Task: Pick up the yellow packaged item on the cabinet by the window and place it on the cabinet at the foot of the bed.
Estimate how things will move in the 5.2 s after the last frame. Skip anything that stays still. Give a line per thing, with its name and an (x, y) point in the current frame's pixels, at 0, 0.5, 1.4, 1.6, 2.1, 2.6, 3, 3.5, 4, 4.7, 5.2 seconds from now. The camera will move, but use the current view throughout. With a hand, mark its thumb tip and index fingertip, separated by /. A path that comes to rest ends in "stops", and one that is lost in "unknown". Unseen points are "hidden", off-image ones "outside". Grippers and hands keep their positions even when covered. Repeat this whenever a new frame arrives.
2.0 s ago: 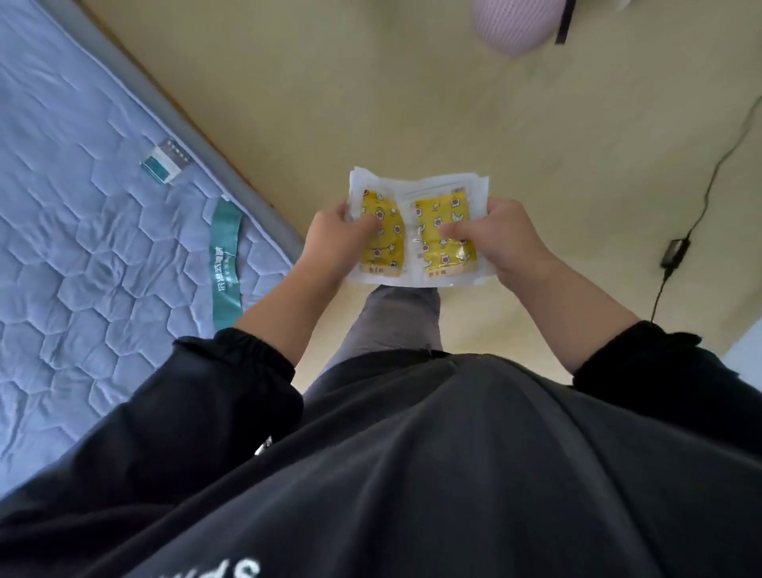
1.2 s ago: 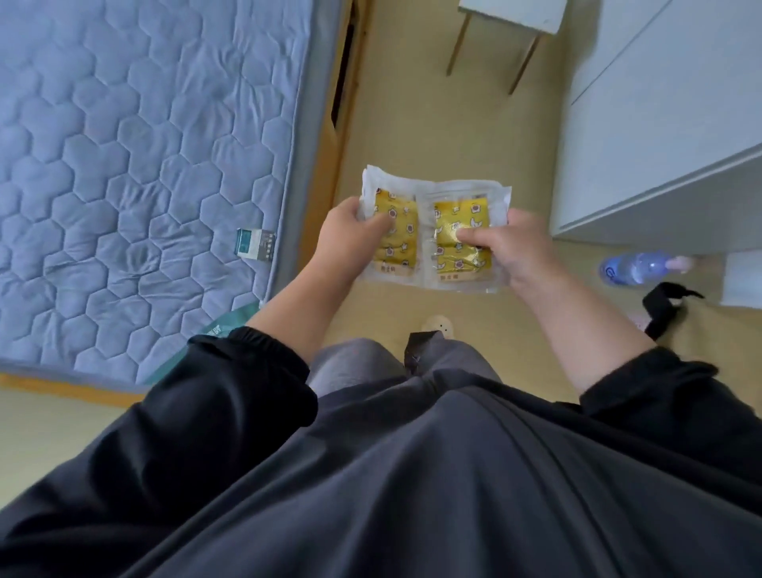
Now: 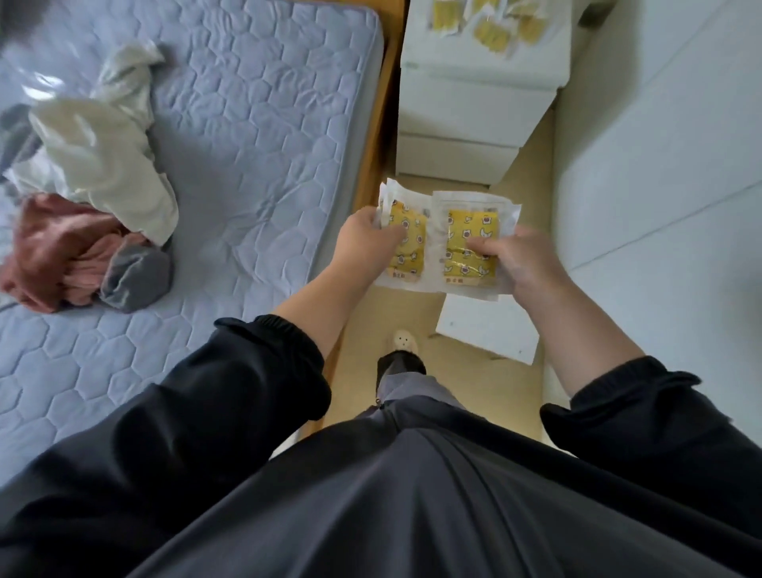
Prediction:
yellow packets in clear wrappers: (406, 240) (438, 33) outside outside outside outside outside hidden hidden hidden hidden
yellow packets in clear wrappers: (472, 244) (490, 25) outside outside outside outside hidden hidden hidden hidden hidden
left hand: (401, 221)/(398, 218) (440, 25)/(430, 21) outside outside outside outside outside outside outside outside unknown
right hand: (461, 243)/(471, 233) (483, 43)/(492, 37) outside outside outside outside outside outside outside outside unknown

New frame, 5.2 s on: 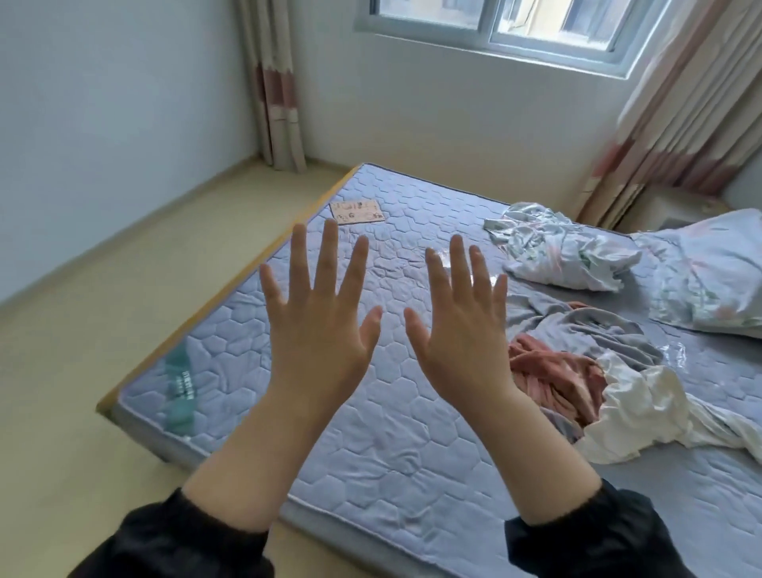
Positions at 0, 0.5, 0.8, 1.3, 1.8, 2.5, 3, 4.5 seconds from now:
left hand: (375, 303)/(356, 240) (154, 218)/(147, 170) (136, 155)/(135, 116) (74, 111)/(78, 78) (44, 71)/(53, 47) (203, 55)/(210, 40) (253, 32)/(259, 20) (445, 50)/(455, 42)
right hand: (410, 306)/(433, 252) (180, 212)/(212, 168) (154, 157)/(187, 130) (89, 110)/(119, 90) (46, 64)/(78, 54) (215, 55)/(232, 47) (259, 30)/(272, 23) (446, 44)/(457, 42)

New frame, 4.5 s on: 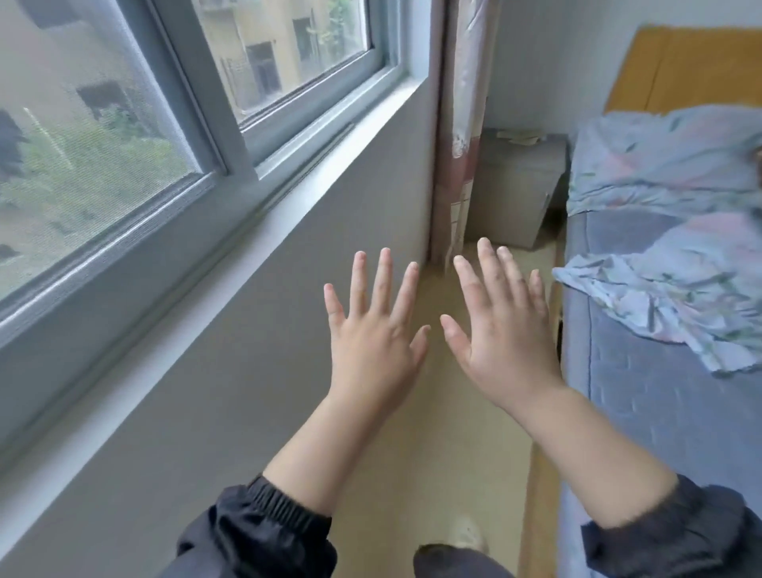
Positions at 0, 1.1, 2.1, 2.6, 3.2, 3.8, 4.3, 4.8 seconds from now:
yellow packets in clear wrappers: hidden (508, 133) (508, 133) (508, 133) (507, 140) (518, 139) (518, 148) (509, 146)
yellow packets in clear wrappers: hidden (527, 134) (527, 134) (527, 134) (525, 138) (550, 131) (536, 138) (535, 140)
left hand: (423, 328)/(406, 270) (525, 90)/(522, 68) (532, 86)/(526, 78) (517, 126)/(512, 122) (507, 139)/(506, 132) (519, 135)/(519, 136) (521, 142)/(520, 144) (512, 142)/(511, 140)
right hand: (446, 314)/(464, 262) (538, 81)/(552, 73) (546, 82)/(553, 83) (531, 120)/(539, 117) (527, 136)/(533, 137) (556, 130)/(558, 130) (542, 134)/(546, 136) (536, 139)/(531, 133)

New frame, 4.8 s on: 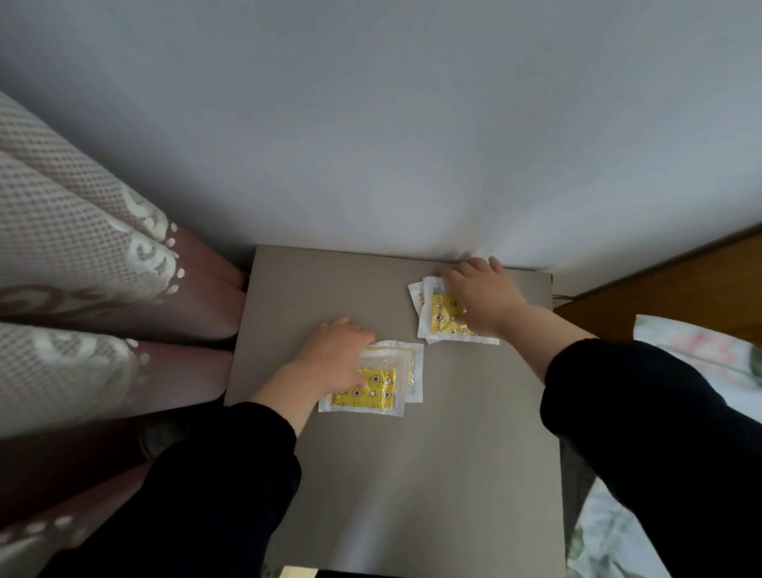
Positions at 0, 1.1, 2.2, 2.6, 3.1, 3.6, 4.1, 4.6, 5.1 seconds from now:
yellow packets in clear wrappers: (364, 386) (482, 473) outside outside hidden hidden hidden hidden hidden
yellow packets in clear wrappers: (455, 312) (584, 488) outside hidden hidden hidden hidden hidden hidden
left hand: (371, 381)/(371, 348) (483, 475)/(471, 461) outside unknown
right hand: (458, 312)/(440, 266) (572, 499)/(581, 474) outside unknown

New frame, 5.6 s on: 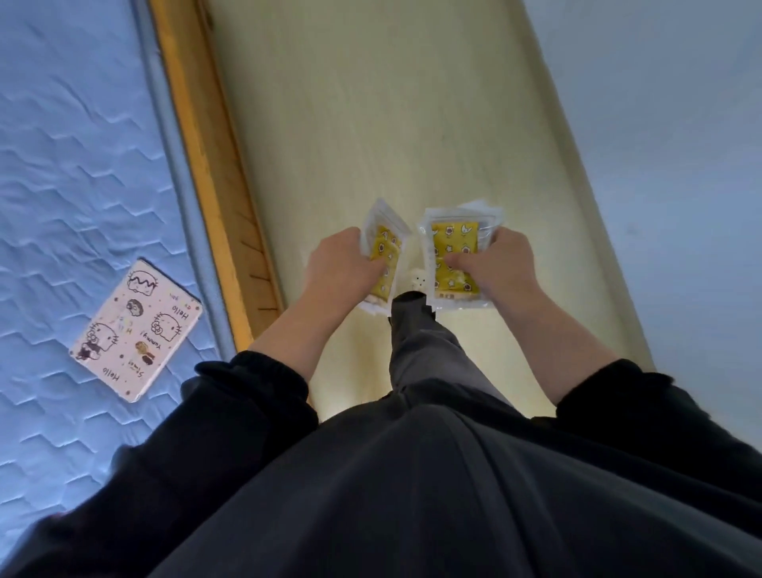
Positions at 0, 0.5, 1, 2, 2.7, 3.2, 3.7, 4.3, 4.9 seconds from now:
yellow packets in clear wrappers: (383, 257) (350, 6) outside outside outside outside outside outside outside
yellow packets in clear wrappers: (456, 257) outside outside outside outside outside outside outside outside
left hand: (379, 259)/(367, 261) (345, 14)/(333, 24) outside outside outside outside outside outside outside
right hand: (443, 255)/(465, 247) (409, 2)/outside outside outside outside outside outside outside outside

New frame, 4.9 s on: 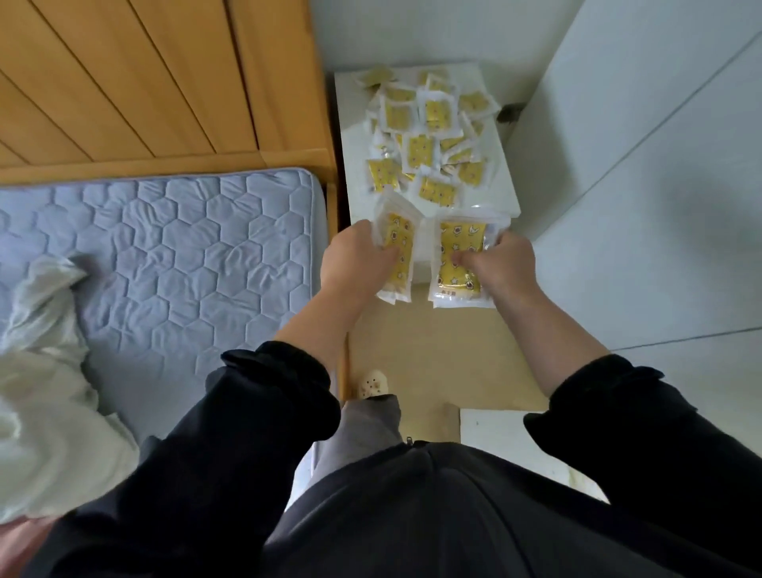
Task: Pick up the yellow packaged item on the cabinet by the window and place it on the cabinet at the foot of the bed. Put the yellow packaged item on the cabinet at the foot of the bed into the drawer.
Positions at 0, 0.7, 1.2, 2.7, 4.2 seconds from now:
yellow packets in clear wrappers: (398, 247) (415, 127) (411, 112) (408, 124) (408, 124)
yellow packets in clear wrappers: (461, 257) (466, 128) (445, 110) (437, 116) (437, 116)
left hand: (392, 245)/(378, 247) (414, 122)/(408, 127) (410, 110)/(383, 96) (410, 226)/(399, 203) (423, 280)/(417, 270)
right hand: (449, 258)/(471, 253) (458, 124)/(473, 117) (437, 98)/(454, 99) (448, 218)/(445, 222) (471, 268)/(456, 266)

